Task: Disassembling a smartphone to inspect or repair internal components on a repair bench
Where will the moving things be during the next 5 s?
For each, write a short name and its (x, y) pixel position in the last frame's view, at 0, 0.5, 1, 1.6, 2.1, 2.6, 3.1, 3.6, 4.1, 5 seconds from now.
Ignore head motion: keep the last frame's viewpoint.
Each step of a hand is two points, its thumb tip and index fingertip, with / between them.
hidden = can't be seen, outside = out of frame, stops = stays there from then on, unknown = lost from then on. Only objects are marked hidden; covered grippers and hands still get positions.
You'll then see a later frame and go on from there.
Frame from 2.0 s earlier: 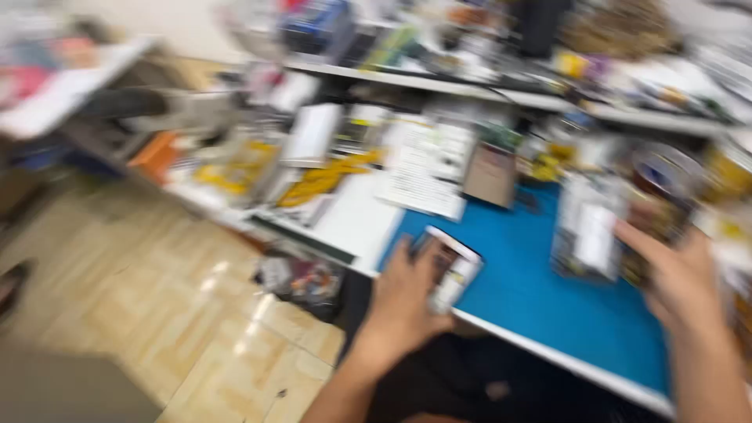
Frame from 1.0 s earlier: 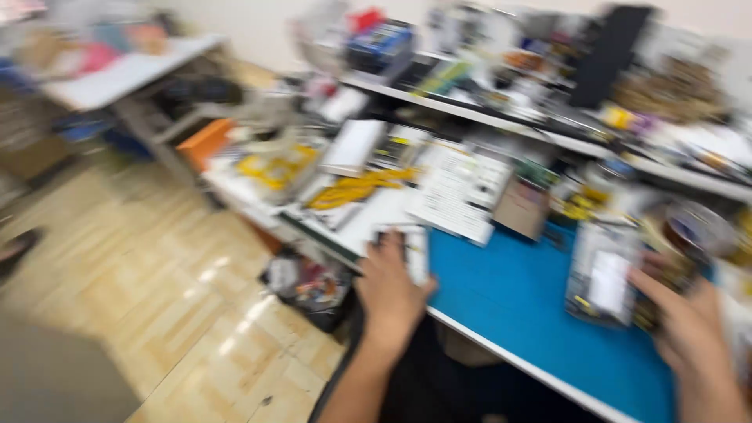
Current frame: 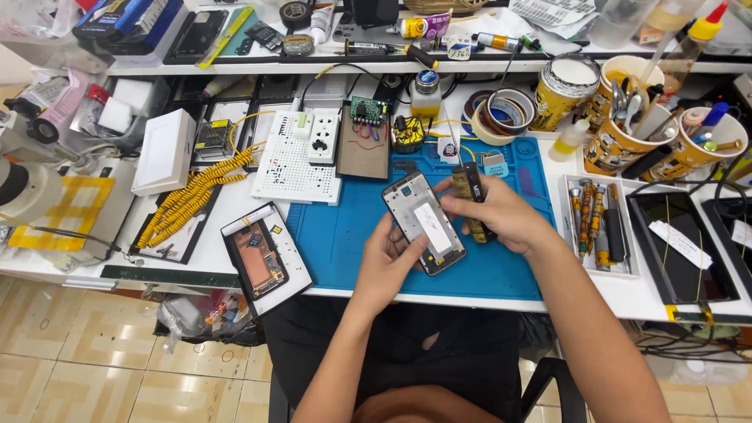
smartphone chassis with battery and circuit board: (424, 223) (421, 232) (420, 228) (419, 226) (466, 243) (435, 239) (428, 237) (428, 237) (432, 242) (440, 256)
black and yellow electric glue remover tool: (472, 200) (622, 230) (616, 228) (620, 241) stops
left hand: (427, 238)/(411, 200) (424, 240)/(393, 202) (422, 240)/(393, 200) (427, 236)/(388, 202) (446, 268)/(432, 206) (450, 281)/(423, 214) (447, 277)/(412, 213) (448, 275)/(412, 212) (453, 282)/(416, 215) (450, 281)/(431, 223)
right hand: (440, 202)/(439, 188) (605, 235)/(641, 218) (605, 224)/(634, 212) (419, 266)/(435, 227) (483, 248)/(480, 217) (462, 252)/(457, 237) (452, 261)/(449, 245) (451, 259)/(448, 244) (457, 252)/(458, 238) (469, 256)/(467, 259)

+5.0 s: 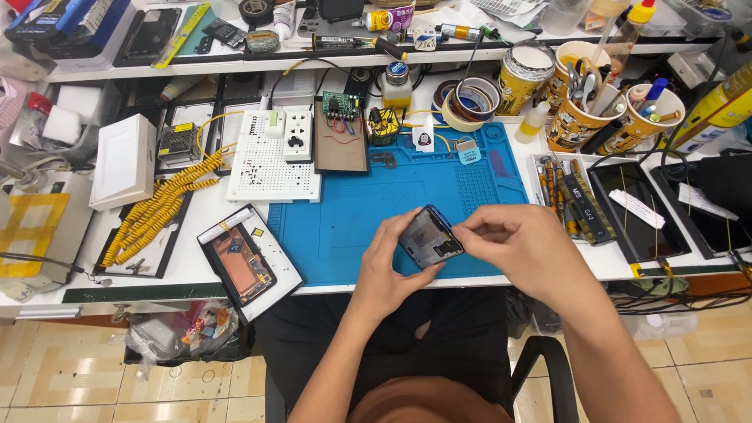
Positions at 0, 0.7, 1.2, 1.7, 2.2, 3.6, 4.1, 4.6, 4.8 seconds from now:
smartphone chassis with battery and circuit board: (430, 237) (453, 246) (424, 233) (427, 221) (418, 223) (422, 217) (427, 218) stops
left hand: (441, 262)/(418, 206) (443, 267)/(443, 220) (389, 223)/(430, 220) (385, 205)/(443, 175) (455, 270)/(387, 175) (447, 255)/(398, 181) (450, 254)/(405, 182) stops
right hand: (458, 234)/(456, 237) (485, 228)/(476, 225) (461, 244)/(458, 238) (450, 234)/(446, 226) (445, 242)/(440, 233) (441, 210)/(438, 189) (447, 206)/(445, 199) (457, 201)/(449, 195) (454, 203)/(445, 194)

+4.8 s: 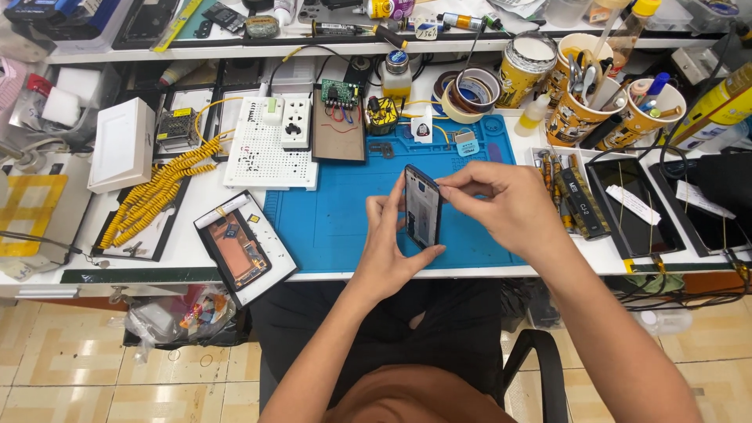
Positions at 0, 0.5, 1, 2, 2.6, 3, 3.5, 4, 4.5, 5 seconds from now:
smartphone chassis with battery and circuit board: (422, 209) (421, 206) (425, 205) (412, 205) (413, 205) (410, 206) (397, 193) (395, 191) stops
blue phone back cover: hidden hidden hidden (418, 205) (422, 205) (443, 192) (454, 187) stops
left hand: (442, 246)/(400, 171) (441, 249)/(398, 181) (442, 245)/(403, 188) (433, 248)/(405, 186) (433, 248)/(406, 188) (427, 244)/(403, 189) (410, 219)/(390, 187) (405, 215)/(390, 187) (407, 217)/(390, 186) (386, 210)/(384, 185)
right hand: (447, 194)/(439, 185) (440, 189)/(435, 179) (453, 189)/(451, 179) (415, 224)/(415, 182) (422, 221)/(422, 186) (456, 195)/(438, 178) (473, 180)/(442, 174) stops

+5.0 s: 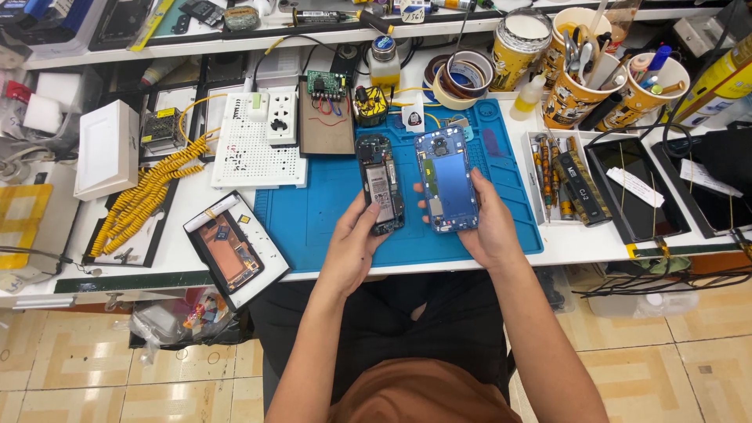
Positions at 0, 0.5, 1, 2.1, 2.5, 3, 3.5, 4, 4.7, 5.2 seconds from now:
smartphone chassis with battery and circuit board: (380, 184) (373, 184) (325, 192) (367, 215) (354, 221) (363, 233) (371, 241) (370, 247) (352, 240) (372, 230)
blue phone back cover: (447, 180) (447, 182) (466, 173) (454, 183) (435, 197) (416, 204) (398, 190) (398, 190) (413, 205) (423, 199)
left hand: (376, 205)/(374, 179) (368, 205)/(361, 181) (332, 210)/(314, 188) (364, 246)/(366, 215) (357, 242)/(347, 214) (367, 259)/(360, 232) (377, 272)/(368, 236) (378, 273)/(366, 238) (355, 255)/(343, 231) (373, 245)/(341, 213)
right hand: (469, 168)/(434, 168) (470, 169)/(437, 172) (468, 176)/(459, 165) (452, 187)/(456, 161) (438, 194)/(444, 170) (413, 202)/(415, 186) (388, 217)/(385, 206) (382, 220)/(381, 212) (411, 232)/(432, 181) (422, 232)/(452, 172)

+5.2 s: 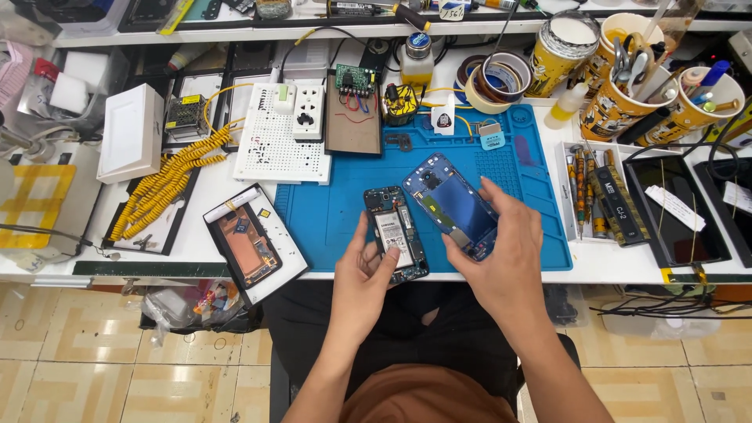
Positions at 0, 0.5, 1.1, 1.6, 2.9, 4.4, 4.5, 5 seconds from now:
smartphone chassis with battery and circuit board: (395, 234) (374, 229) (373, 229) (359, 226) (356, 229) (360, 226) stops
blue phone back cover: (454, 207) (454, 217) (454, 217) (455, 218) (455, 206) (442, 189) (443, 186) (433, 179)
left hand: (396, 249)/(363, 213) (379, 243)/(345, 208) (375, 242)/(340, 209) (366, 241)/(325, 210) (388, 263)/(349, 222) (370, 246)/(344, 221) (369, 246)/(345, 222) (358, 248)/(328, 218)
right hand: (449, 240)/(486, 180) (457, 253)/(465, 193) (456, 250)/(455, 192) (455, 252)/(458, 195) (442, 224)/(451, 184) (427, 208)/(430, 165) (427, 206)/(431, 164) (419, 200)/(428, 157)

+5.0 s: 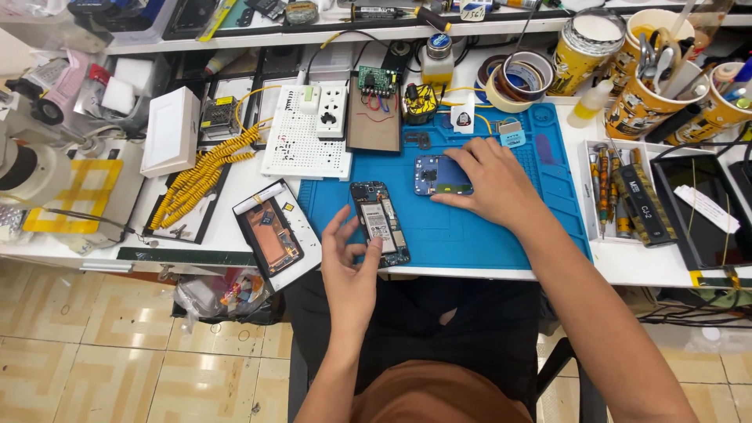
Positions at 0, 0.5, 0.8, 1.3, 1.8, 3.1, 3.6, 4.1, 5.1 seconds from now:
smartphone chassis with battery and circuit board: (380, 223) (419, 214) (436, 214) (463, 210) (446, 220) (417, 240) (426, 244) (426, 246) (385, 239)
blue phone back cover: (449, 175) (465, 176) stops
left hand: (375, 240)/(347, 211) (425, 251)/(409, 238) (458, 262)/(457, 238) (464, 268)/(450, 243) (417, 247)/(431, 243) (428, 245)/(416, 227) (439, 256)/(430, 236) (429, 252)/(422, 238) (357, 212)/(409, 199)
right hand: (436, 196)/(446, 155) (455, 239)/(430, 210) (463, 229)/(438, 211) (481, 232)/(450, 198) (447, 241)/(450, 218) (450, 236)/(460, 217) (442, 232)/(446, 227) (441, 232)/(444, 232) (559, 91)/(593, 98)

